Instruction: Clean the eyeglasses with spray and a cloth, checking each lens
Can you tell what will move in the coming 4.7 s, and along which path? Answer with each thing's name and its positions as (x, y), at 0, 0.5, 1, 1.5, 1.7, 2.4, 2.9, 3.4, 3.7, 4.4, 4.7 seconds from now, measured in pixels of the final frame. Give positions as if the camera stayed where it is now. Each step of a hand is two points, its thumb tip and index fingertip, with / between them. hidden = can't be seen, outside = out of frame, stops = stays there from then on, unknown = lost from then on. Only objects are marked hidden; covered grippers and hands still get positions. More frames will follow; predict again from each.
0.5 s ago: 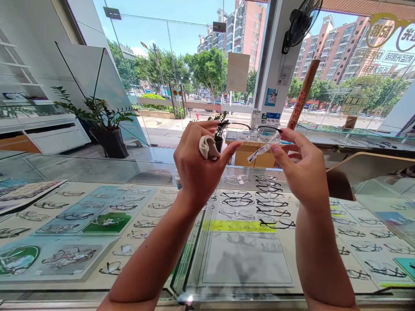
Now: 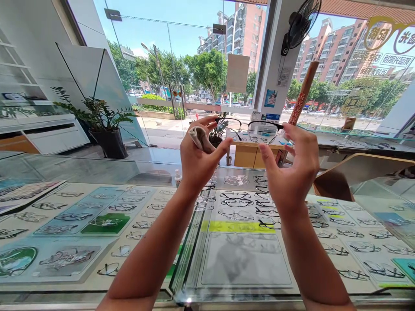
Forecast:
black half-rim eyeglasses: (246, 130) (244, 130) (247, 131) (250, 134) (254, 136) (252, 136) (246, 136) (256, 142) (252, 140) (231, 179) (230, 182)
beige cleaning cloth: (201, 139) (202, 144) (205, 152) (206, 156) (210, 156) (206, 151) (191, 148) (221, 176) (223, 176) (176, 129) (171, 127)
left hand: (234, 140)/(219, 131) (236, 141)/(214, 140) (239, 146)/(214, 146) (243, 150)/(214, 153) (246, 150)/(218, 151) (244, 147)/(220, 144) (243, 146)/(205, 144) (241, 141)/(232, 147) (245, 143)/(242, 154) (202, 122)/(188, 132) (196, 119)/(185, 130)
right hand: (266, 147)/(280, 124) (262, 149)/(277, 124) (270, 144)/(277, 126) (291, 139)/(297, 124) (291, 136)/(286, 132) (292, 134)/(287, 132) (286, 136)/(279, 136) (253, 153)/(253, 149) (250, 153)/(252, 152) (237, 180)/(237, 183) (239, 186)/(239, 189)

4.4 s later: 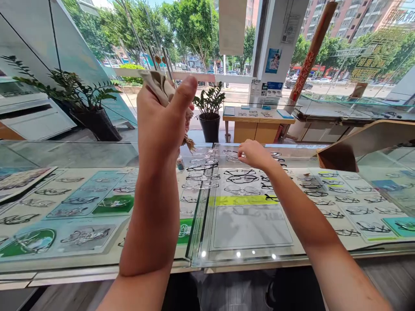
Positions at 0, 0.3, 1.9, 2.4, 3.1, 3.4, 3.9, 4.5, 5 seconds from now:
beige cleaning cloth: (161, 89) (151, 84) (221, 119) (223, 124) (227, 133) (212, 114) (228, 121) (230, 122) (239, 137)
thin round metal eyeglasses: hidden hidden hidden (238, 134) (247, 128) (245, 122) (247, 119) (248, 126) (255, 125)
left hand: (198, 73)/(178, 97) (188, 63)/(174, 92) (259, 125)/(250, 133) unknown
right hand: (240, 157)/(240, 160) (242, 163)/(242, 166) (249, 148)/(242, 145) (253, 142)/(243, 139) (262, 137)/(248, 130) (265, 137)/(249, 127) (259, 127)/(248, 122) (249, 123)/(244, 134) (261, 115)/(260, 119)

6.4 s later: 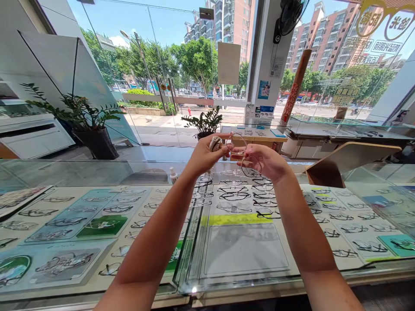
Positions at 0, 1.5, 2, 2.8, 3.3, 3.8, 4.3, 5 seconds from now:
thin round metal eyeglasses: (242, 154) (258, 171) (262, 167) (233, 190) (240, 180) (240, 179) (247, 176) (248, 175)
small spray bottle: (172, 175) (174, 177) (193, 170) (213, 185) (223, 189) (218, 186) (168, 169) (170, 175)
left hand: (234, 147)/(231, 139) (183, 178)/(176, 179) (204, 172)/(198, 170) (224, 179)/(218, 187) (230, 186)/(222, 190) (226, 182)/(220, 188) (175, 170)/(170, 174) (180, 176)/(172, 179)
right hand: (246, 151)/(246, 156) (267, 174)/(266, 176) (260, 172)/(261, 173) (231, 190)/(232, 194) (244, 179)/(242, 182) (244, 179)/(242, 181) (253, 172)/(250, 174) (253, 173)/(251, 174)

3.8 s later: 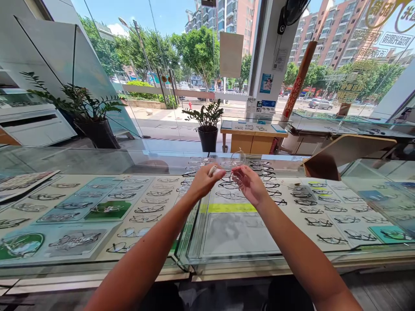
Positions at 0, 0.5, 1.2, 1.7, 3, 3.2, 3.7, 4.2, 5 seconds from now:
beige cleaning cloth: hidden hidden hidden (184, 163) (235, 190) stops
thin round metal eyeglasses: (237, 167) (245, 164) (245, 163) (249, 162) (238, 167) stops
small spray bottle: (216, 171) (169, 157) (170, 163) hidden (172, 165) stops
left hand: (224, 169)/(219, 175) (176, 159)/(171, 162) (180, 165)/(173, 167) (179, 148)/(180, 151) (241, 186)/(241, 185) (241, 187)/(240, 189) (244, 182)/(241, 182) (240, 184)/(241, 186) (238, 181)/(240, 184)
right hand: (241, 166)/(239, 169) (250, 160)/(247, 162) (250, 161)/(248, 162) (254, 159)/(251, 161) (241, 167)/(238, 171) stops

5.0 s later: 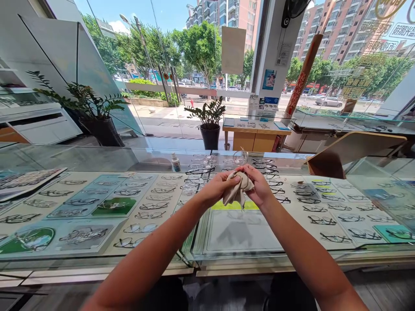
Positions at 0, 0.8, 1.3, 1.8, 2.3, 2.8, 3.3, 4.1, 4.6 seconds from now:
beige cleaning cloth: (236, 188) (233, 191) (235, 190) (236, 190) (235, 190) (238, 187) (226, 177) (224, 176) (224, 180)
thin round metal eyeglasses: (241, 167) (239, 166) (240, 166) (239, 166) (238, 165) (245, 165) (240, 174) (234, 177) (235, 181)
left hand: (242, 179)/(243, 181) (244, 178)/(241, 179) (241, 173)/(243, 176) (240, 174)/(243, 176) (246, 182)/(243, 179) (242, 174)/(242, 177) (223, 158)/(228, 167) (235, 174)/(233, 167) (232, 165)/(228, 171)
right hand: (243, 167)/(242, 171) (239, 169)/(239, 172) (241, 168)/(240, 172) (242, 167)/(241, 171) (240, 169)/(239, 173) (247, 164)/(245, 167) (244, 170)/(244, 176) (237, 175)/(234, 178) (232, 178)/(231, 182)

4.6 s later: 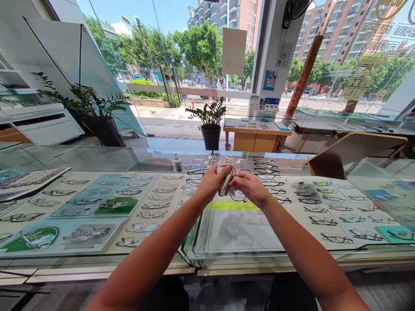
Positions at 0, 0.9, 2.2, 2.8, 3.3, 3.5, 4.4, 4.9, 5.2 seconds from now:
beige cleaning cloth: (226, 180) (225, 180) (227, 173) (236, 178) (236, 186) (236, 187) (232, 204) (233, 184) (238, 182)
thin round metal eyeglasses: (236, 181) (237, 180) (241, 167) (246, 164) (249, 168) (251, 168) (241, 176) (247, 165) (249, 163)
left hand: (233, 165)/(230, 171) (230, 164)/(230, 173) (218, 155)/(232, 158) (220, 157)/(235, 165) (231, 172)/(236, 179) (226, 167)/(233, 179) (236, 186)/(237, 186) (231, 170)/(227, 170) (239, 171)/(229, 174)
right hand: (233, 178)/(232, 182) (235, 178)/(236, 182) (245, 167)/(244, 170) (251, 164)/(249, 167) (254, 165)/(253, 169) (255, 164)/(254, 167) (243, 174)/(243, 179) (252, 163)/(251, 167) (249, 163)/(249, 167)

